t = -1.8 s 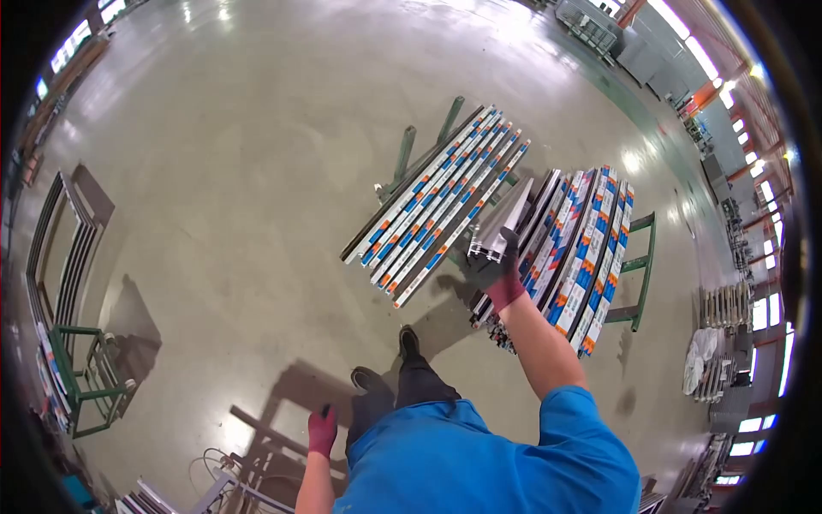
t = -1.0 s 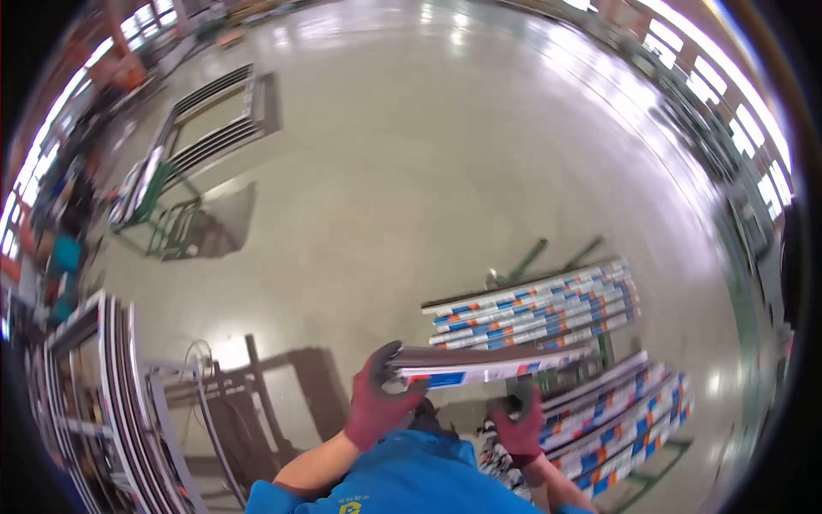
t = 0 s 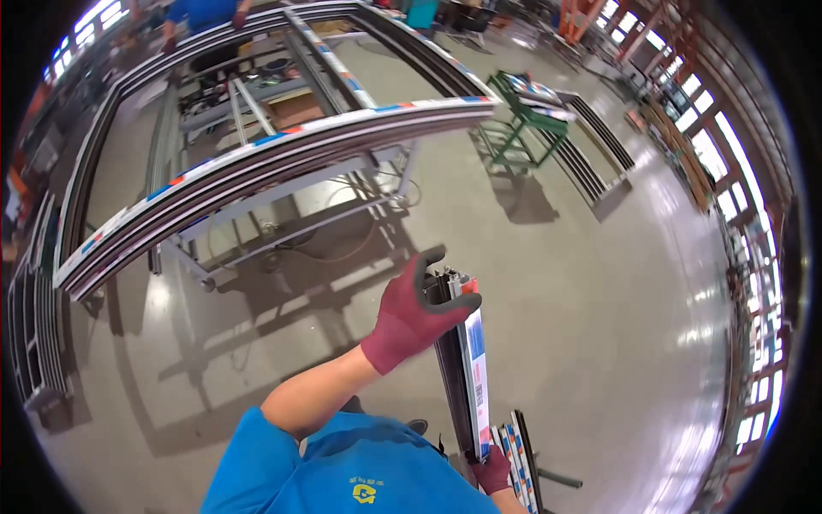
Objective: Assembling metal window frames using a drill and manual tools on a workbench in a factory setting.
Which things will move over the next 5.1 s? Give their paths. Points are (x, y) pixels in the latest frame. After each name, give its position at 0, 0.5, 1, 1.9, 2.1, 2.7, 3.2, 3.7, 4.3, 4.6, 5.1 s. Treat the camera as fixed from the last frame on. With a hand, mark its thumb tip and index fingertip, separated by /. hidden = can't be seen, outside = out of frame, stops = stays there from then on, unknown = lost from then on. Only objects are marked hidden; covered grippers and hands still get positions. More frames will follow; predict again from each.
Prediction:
brown aluminum profile bar with printed film: (467, 373) (337, 137) (268, 83) (237, 92) (228, 100) (204, 103) (198, 102) (188, 110) (174, 118) (168, 121) (163, 128)
left hand: (473, 302)/(440, 256) (368, 306)/(371, 280) (260, 95)/(288, 103) (234, 180)/(235, 178) (216, 175)/(215, 172) (181, 177)/(186, 181) (163, 176)/(156, 164) (178, 139)/(178, 149) (159, 139)/(164, 152) (157, 144)/(162, 153) (149, 152)/(153, 161)
right hand: (466, 457)/(485, 453) (371, 275)/(388, 262) (339, 210)/(343, 188) (214, 102)/(217, 106) (205, 118)/(208, 124) (185, 112)/(186, 119) (174, 107)/(186, 118) (184, 169)/(191, 169) (199, 188)/(203, 179) (171, 174)/(174, 178) (172, 183)/(183, 181)

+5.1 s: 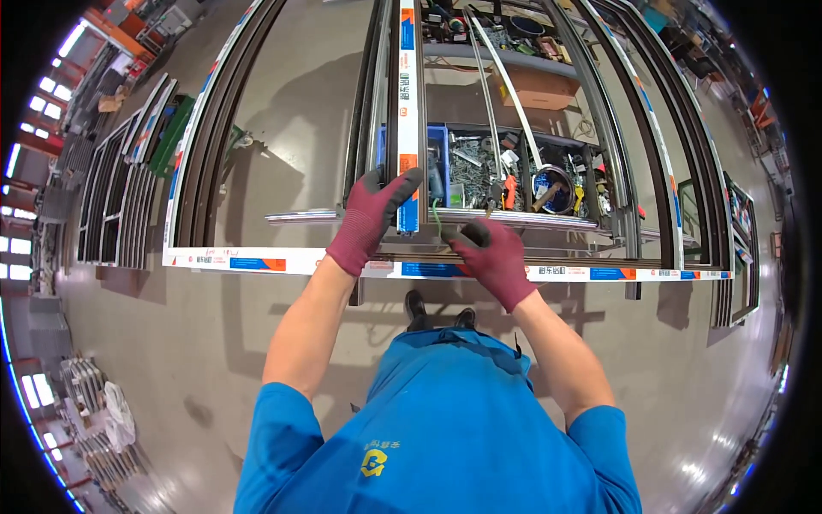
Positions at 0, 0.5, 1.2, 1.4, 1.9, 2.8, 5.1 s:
brown aluminum profile bar with printed film: (406, 82) (412, 89) (388, 111) (384, 116) (370, 89) stops
black and silver pneumatic drill: (495, 191) (495, 191) (495, 191) (495, 191) (495, 191) (490, 204) (533, 386)
left hand: (417, 176)/(410, 179) (419, 184)/(413, 191) (383, 217)/(383, 218) (371, 223)/(374, 222) (338, 183)/(319, 151) (487, 211)/(477, 212) (542, 162)/(541, 159)
right hand: (448, 246)/(462, 244) (414, 233)/(415, 225) (494, 306)/(491, 308) (504, 325)/(501, 327) (541, 358)/(540, 360) (497, 362)/(501, 355) (524, 377)/(520, 379)

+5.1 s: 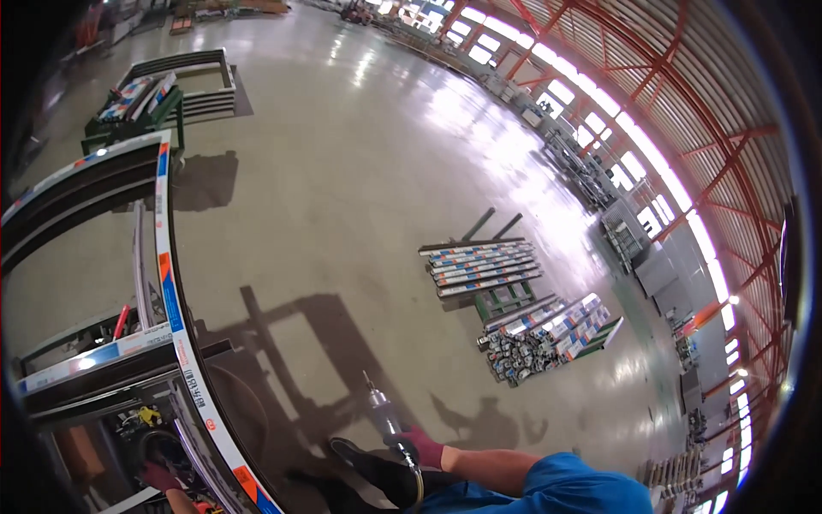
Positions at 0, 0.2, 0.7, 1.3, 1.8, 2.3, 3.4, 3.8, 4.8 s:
black and silver pneumatic drill: (388, 421) (392, 390) (446, 486) outside outside outside outside stops
left hand: (143, 460)/(141, 459) (146, 479)/(146, 478) outside outside outside outside outside outside outside
right hand: (386, 440)/(386, 436) (394, 423)/(391, 405) (478, 481)/(432, 466) outside outside outside outside stops

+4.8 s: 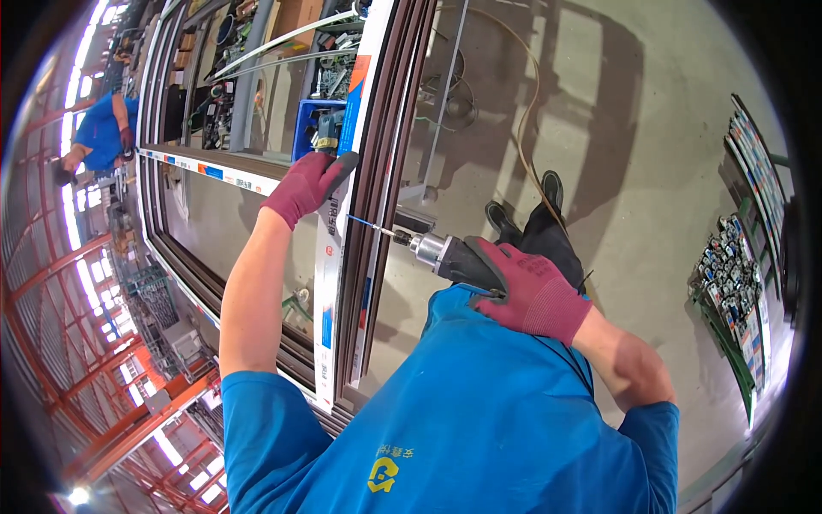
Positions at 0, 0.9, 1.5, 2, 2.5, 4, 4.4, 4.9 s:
black and silver pneumatic drill: (452, 258) (454, 259) (447, 263) (447, 266) (447, 266) (428, 249) (471, 265) (453, 265)
left hand: (345, 162)/(333, 167) (338, 165)/(330, 168) (335, 163)/(324, 168) (318, 174)/(314, 169) (315, 171)/(314, 165) (339, 156)/(332, 157) (296, 242)/(296, 222) (343, 211)/(320, 208)
right hand: (482, 308)/(480, 240) (480, 308)/(479, 240) (471, 309)/(473, 244) (469, 311)/(471, 248) (470, 311)/(470, 249) (456, 296)/(456, 233) (495, 315)/(488, 248) (472, 320)/(470, 249)

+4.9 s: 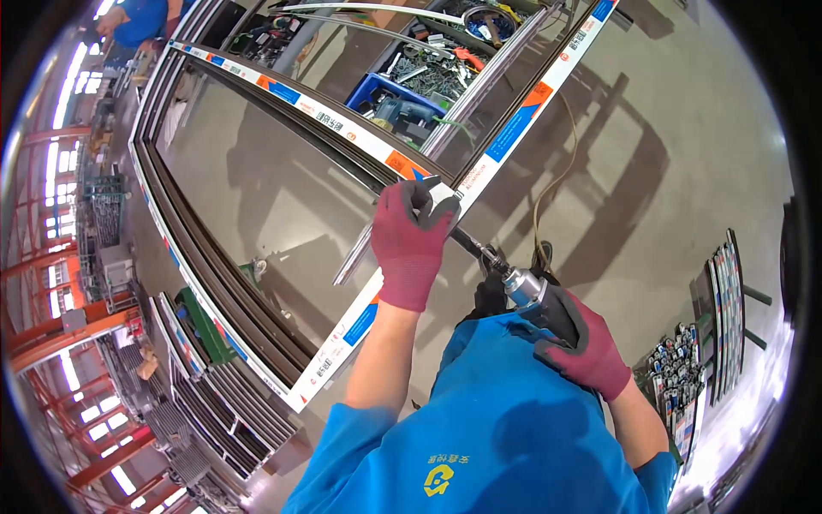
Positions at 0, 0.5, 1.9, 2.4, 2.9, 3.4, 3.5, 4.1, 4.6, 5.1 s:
black and silver pneumatic drill: (537, 299) (557, 295) (505, 281) (501, 279) (507, 277) (509, 282) (510, 283) (512, 274) (527, 290) (529, 299)
left hand: (445, 207)/(421, 191) (431, 189)/(414, 189) (466, 225)/(480, 224) (463, 219)/(475, 222) (477, 216)/(484, 218) (473, 215)/(481, 214) (471, 213)/(481, 213) (465, 223)/(477, 214) (442, 223)/(461, 207) (457, 227)/(472, 219)
right hand: (544, 352)/(552, 290) (566, 346)/(567, 288) (515, 328)/(520, 278) (509, 325)/(520, 272) (520, 317)/(533, 270) (556, 293)/(534, 292) (558, 293)/(539, 290) (520, 326)/(536, 265) (538, 332)/(546, 282) (537, 340)/(543, 292)

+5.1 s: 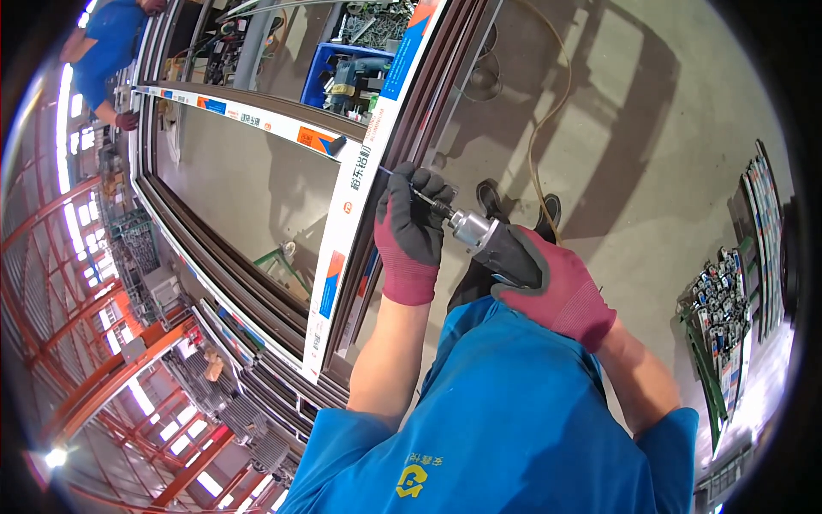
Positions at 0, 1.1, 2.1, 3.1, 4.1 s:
black and silver pneumatic drill: (493, 244) (500, 242) (502, 231) (500, 205) (499, 208)
blue screw: (387, 171) (394, 175) (398, 163) stops
left hand: (388, 181)/(408, 166) (389, 184)/(411, 169) (404, 171)/(421, 160) (404, 162)/(422, 151) (430, 188)/(427, 177)
right hand: (509, 293)/(512, 233) (516, 292)/(514, 233) (513, 271)/(525, 226) (522, 242)/(527, 197) (518, 254)/(524, 188)

